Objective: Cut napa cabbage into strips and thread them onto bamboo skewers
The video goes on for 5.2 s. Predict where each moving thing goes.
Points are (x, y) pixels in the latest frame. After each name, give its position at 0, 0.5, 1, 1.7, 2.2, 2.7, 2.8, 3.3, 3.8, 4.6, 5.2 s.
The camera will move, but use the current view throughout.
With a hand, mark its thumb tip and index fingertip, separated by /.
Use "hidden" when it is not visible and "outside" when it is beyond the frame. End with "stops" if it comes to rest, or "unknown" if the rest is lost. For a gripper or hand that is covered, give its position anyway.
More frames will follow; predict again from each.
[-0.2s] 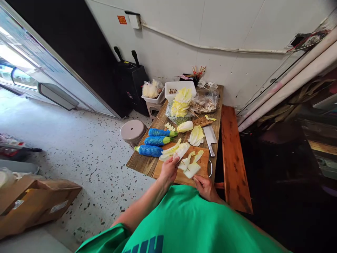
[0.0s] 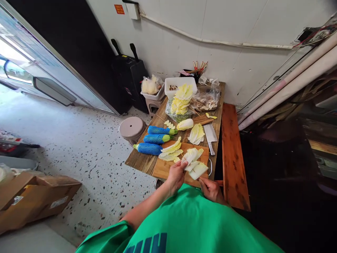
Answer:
bamboo skewer with cabbage strips: (196, 169) (204, 165) (200, 163) (196, 167) (196, 173) stops
broad napa cabbage strip: (191, 156) (199, 153) (195, 155) (189, 159) (188, 164) stops
narrow napa cabbage strip: (171, 147) (171, 147) (176, 144) (177, 147) (180, 152) (180, 155) (180, 154) (181, 154) (179, 152) stops
left hand: (189, 161)/(189, 158) (170, 149)/(172, 145) (173, 147)/(171, 144) (176, 155)/(178, 152) (175, 157)/(177, 156) (174, 157)/(176, 156) (174, 158)/(177, 157) (175, 157)/(176, 156) (177, 156)/(179, 155) (175, 157)/(175, 155) (174, 158)/(175, 156)
right hand: (200, 181)/(194, 181) (210, 179)/(205, 176) (208, 173)/(205, 181) (206, 180)/(201, 175) (206, 186)/(202, 182) (206, 187)/(201, 185) (206, 188)/(201, 185) (206, 187)/(200, 183) stops

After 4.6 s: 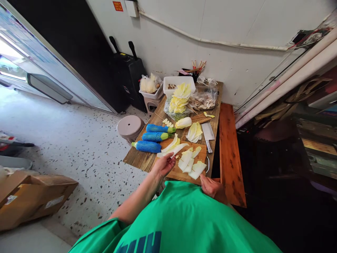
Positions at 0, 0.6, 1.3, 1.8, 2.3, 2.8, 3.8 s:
left hand: (173, 154)/(173, 152) (172, 154)/(173, 153) (172, 154)/(173, 152) (172, 153)/(172, 152) (172, 153)/(172, 153) (173, 155)/(173, 154) (177, 159)/(176, 158)

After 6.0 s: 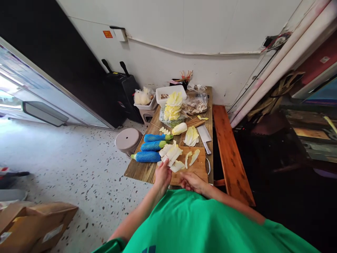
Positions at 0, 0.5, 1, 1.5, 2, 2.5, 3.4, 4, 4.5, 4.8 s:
bamboo skewer with cabbage strips: (173, 157) (175, 158) (175, 157) (177, 156) (176, 156) (176, 155) (161, 159) (163, 155) (164, 159) (170, 151)
narrow napa cabbage strip: (165, 150) (169, 147) (170, 145) (172, 145) (173, 145) (173, 144) (141, 159) (136, 158) (144, 158) (156, 143)
left hand: (169, 159)/(168, 157) (170, 158)/(170, 156) (169, 157)/(174, 156) (175, 161)/(175, 162) (177, 162)/(180, 166) (178, 162)/(179, 163) (136, 163)/(147, 159) (134, 168)/(143, 161) (144, 166)/(151, 160) (156, 154)/(161, 147)
right hand: (180, 171)/(178, 180) (180, 174)/(174, 178) (180, 173)/(176, 178) (179, 175)/(176, 180) (181, 172)/(178, 179) (180, 174)/(178, 182) (161, 182)/(161, 187) (167, 192)/(169, 188) (177, 191)/(174, 186) (182, 173)/(179, 170)

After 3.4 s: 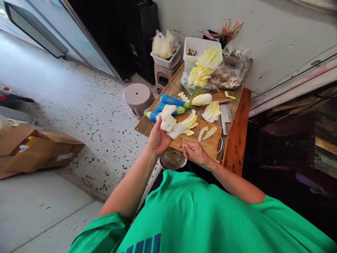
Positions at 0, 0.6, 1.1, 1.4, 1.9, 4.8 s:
bamboo skewer with cabbage strips: (171, 124) (174, 120) (174, 125) (183, 119) (184, 115) (204, 58)
narrow napa cabbage strip: (167, 113) (159, 111) (167, 114) (185, 100) (194, 91) hidden
left hand: (160, 116)/(174, 116) (157, 121)/(166, 116) (168, 123)/(174, 119) (184, 113)/(189, 107) (192, 102)/(196, 97) (178, 126)/(176, 125)
right hand: (183, 145)/(179, 149) (185, 155)/(185, 152) (197, 157)/(193, 152) (206, 142)/(201, 138) (209, 129)/(202, 129) (217, 116)/(217, 115)

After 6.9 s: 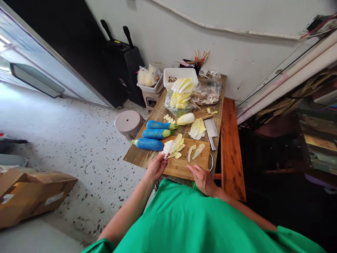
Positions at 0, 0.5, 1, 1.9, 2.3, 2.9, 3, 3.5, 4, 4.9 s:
bamboo skewer: (183, 164) (180, 170) (180, 170) (181, 170) (184, 172) (185, 175) (186, 177) (186, 177) (184, 176) (190, 155)
white napa cabbage strip: (169, 148) (175, 153) (178, 155) (180, 155) (181, 157) (183, 159) (184, 159) (186, 161) (189, 164) (197, 162)
left hand: (165, 155)/(165, 154) (170, 164)/(171, 162) (170, 163)/(173, 162) (172, 164)/(174, 163) (175, 167)/(178, 167) (179, 171)/(181, 173) (179, 171)/(182, 173) (181, 171)/(184, 175) (185, 169)/(184, 177) (175, 147)/(176, 143)
right hand: (193, 173)/(185, 165) (186, 178)/(178, 170) unknown

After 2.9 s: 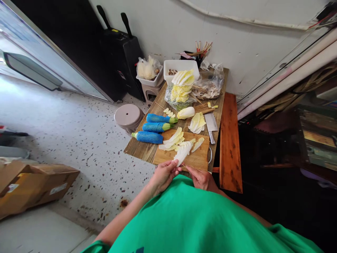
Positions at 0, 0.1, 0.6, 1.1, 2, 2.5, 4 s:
bamboo skewer: (184, 166) (185, 167) (185, 168) (183, 166) (189, 147) (188, 152) (185, 158)
white napa cabbage strip: (183, 152) (184, 151) (185, 153) (188, 154) (199, 150) (195, 151) (194, 158)
yellow-tipped napa cabbage strip: (173, 138) (173, 138) (173, 138) (173, 138) (178, 133) (181, 135) (180, 140)
left hand: (178, 161)/(181, 163) (178, 161)/(181, 163) (180, 162)/(183, 165) (184, 160)/(183, 167) (174, 140)/(175, 136) (174, 141)/(175, 140) (174, 147)/(176, 145)
right hand: (190, 173)/(184, 167) (190, 173)/(184, 169) (189, 172)/(186, 172) (187, 166)/(187, 172) (199, 158)/(197, 165) (195, 160)/(194, 166) (195, 167)/(195, 174)

